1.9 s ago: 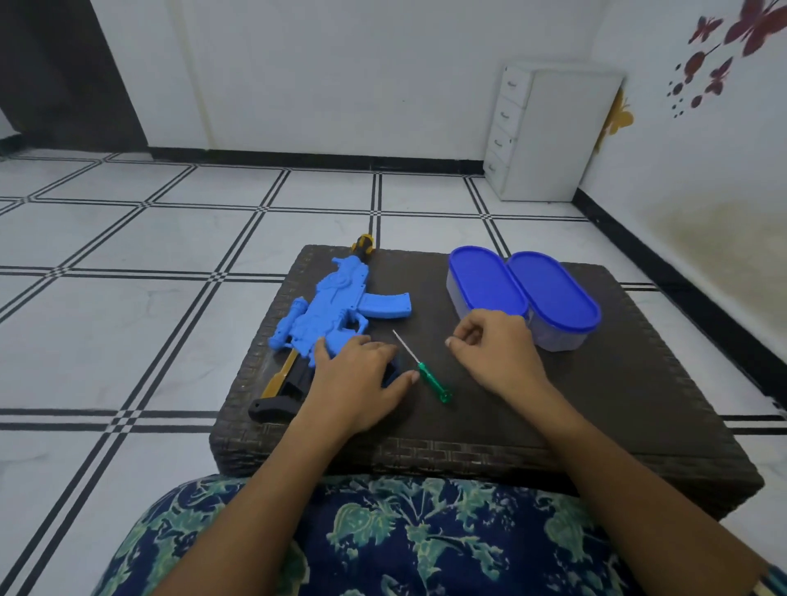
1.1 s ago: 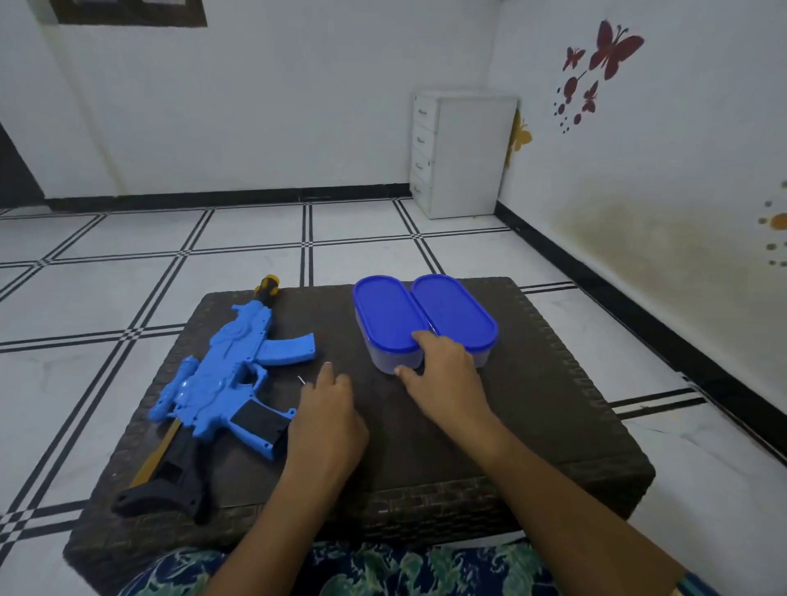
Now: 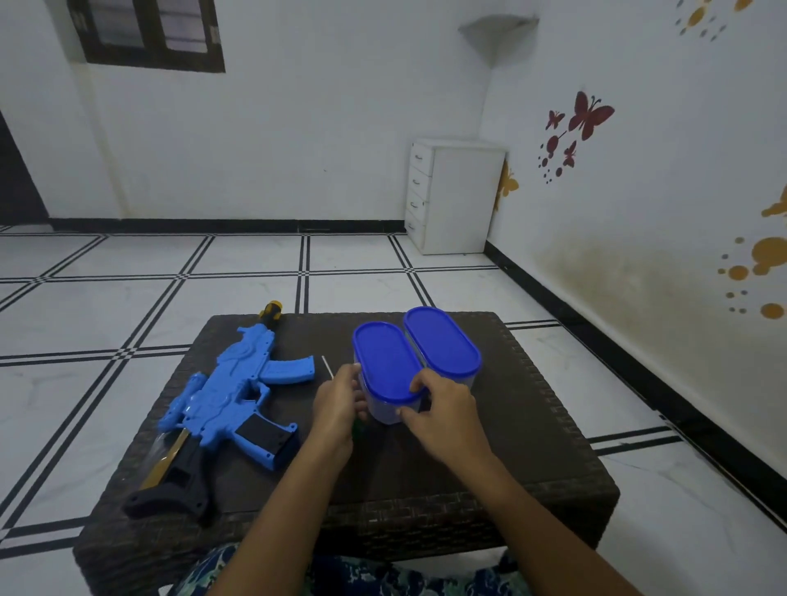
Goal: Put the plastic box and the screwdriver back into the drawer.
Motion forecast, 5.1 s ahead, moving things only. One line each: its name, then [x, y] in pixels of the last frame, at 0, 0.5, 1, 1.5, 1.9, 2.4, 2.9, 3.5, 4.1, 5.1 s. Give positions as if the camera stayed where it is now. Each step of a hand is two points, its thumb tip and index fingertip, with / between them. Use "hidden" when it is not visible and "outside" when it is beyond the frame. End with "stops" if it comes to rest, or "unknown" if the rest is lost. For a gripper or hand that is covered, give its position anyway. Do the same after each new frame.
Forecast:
green-handled screwdriver: [332, 375] [325, 376] [322, 373] [337, 369] [336, 369] [342, 371] [349, 366] [347, 342] [345, 320] outside
oval plastic box with blue lid: [386, 367] [389, 372] [374, 376] [387, 386] [384, 385] [389, 387] [391, 392] [385, 384] [379, 302] outside
oval plastic box with blue lid: [441, 344] [441, 344] [441, 344] [440, 345] [444, 351] [445, 371] [457, 389] [455, 381] [439, 313] outside
left hand: [359, 369]/[364, 383] [367, 355]/[359, 371] [363, 359]/[362, 376] [377, 361]/[369, 379] [375, 362]/[367, 380] [382, 365]/[374, 385] [385, 368]/[381, 382] [384, 355]/[380, 366] [382, 268]/[386, 283] outside
right hand: [402, 406]/[409, 391] [401, 414]/[415, 398] [409, 375]/[425, 356] [475, 342]/[476, 356] [476, 350]/[482, 365] [473, 374]/[471, 381] [456, 381]/[451, 387] [458, 370]/[444, 375] [439, 302]/[428, 305] outside

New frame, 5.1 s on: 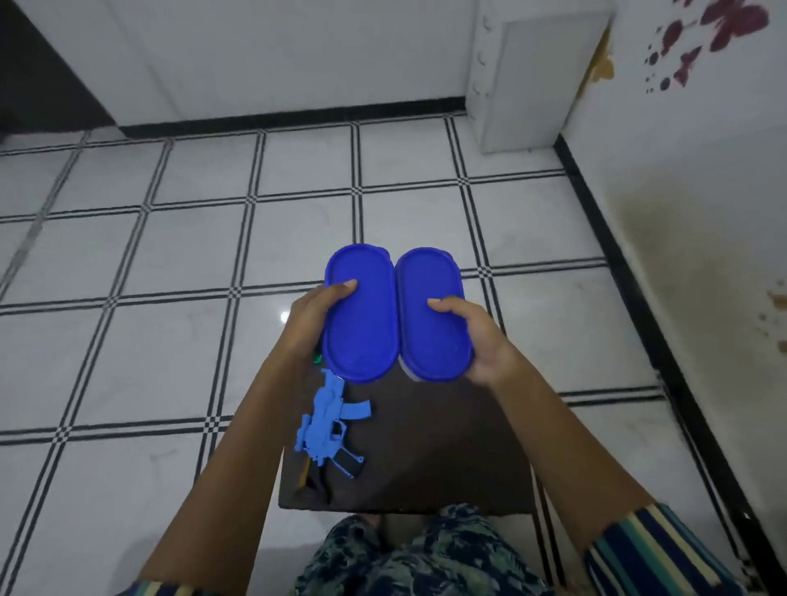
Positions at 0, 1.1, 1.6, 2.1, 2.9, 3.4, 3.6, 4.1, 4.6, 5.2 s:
green-handled screwdriver: [317, 359] outside outside outside outside outside outside outside hidden hidden
oval plastic box with blue lid: [360, 312] [33, 330] outside [27, 130] outside outside outside outside outside outside
oval plastic box with blue lid: [433, 313] [118, 307] [13, 249] [83, 123] outside outside outside outside [463, 2] [460, 20]
left hand: [357, 283]/[359, 291] [10, 299]/[49, 306] outside [9, 95]/[42, 119] outside outside outside outside outside outside
right hand: [429, 304]/[418, 303] [91, 300]/[121, 300] outside/[17, 242] [65, 105]/[84, 117] outside outside outside outside outside/[469, 4] [458, 9]/[474, 22]

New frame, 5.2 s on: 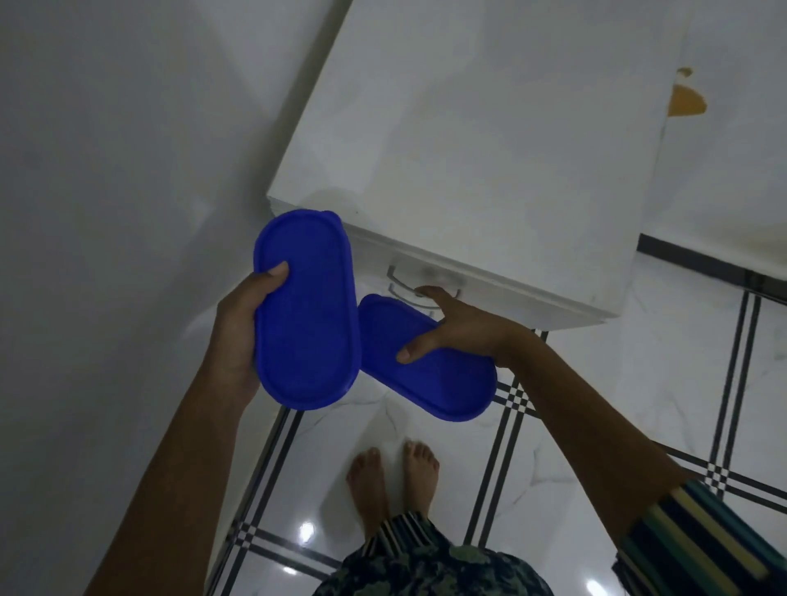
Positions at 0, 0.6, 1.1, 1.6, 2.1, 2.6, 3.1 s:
green-handled screwdriver: hidden hidden [307, 348] [357, 328] hidden hidden hidden
oval plastic box with blue lid: [307, 308] [267, 316] [369, 309] [410, 309] [390, 300] [401, 299] hidden
oval plastic box with blue lid: [425, 359] [427, 417] [474, 336] [477, 333] [471, 329] [477, 324] hidden
white drawer with metal handle: [427, 270] [431, 311] [423, 379] [423, 379] [423, 379] [427, 378] [444, 287]
left hand: [289, 269]/[307, 259] [250, 273]/[281, 277] [363, 268]/[370, 282] [406, 278]/[412, 278] [392, 264]/[360, 264] [405, 342]/[370, 284] [436, 294]/[409, 212]
right hand: [399, 356]/[411, 290] [422, 398]/[401, 389] [482, 313]/[472, 323] [510, 316]/[502, 314] [485, 343]/[503, 331] [445, 357]/[508, 316] [446, 296]/[501, 234]

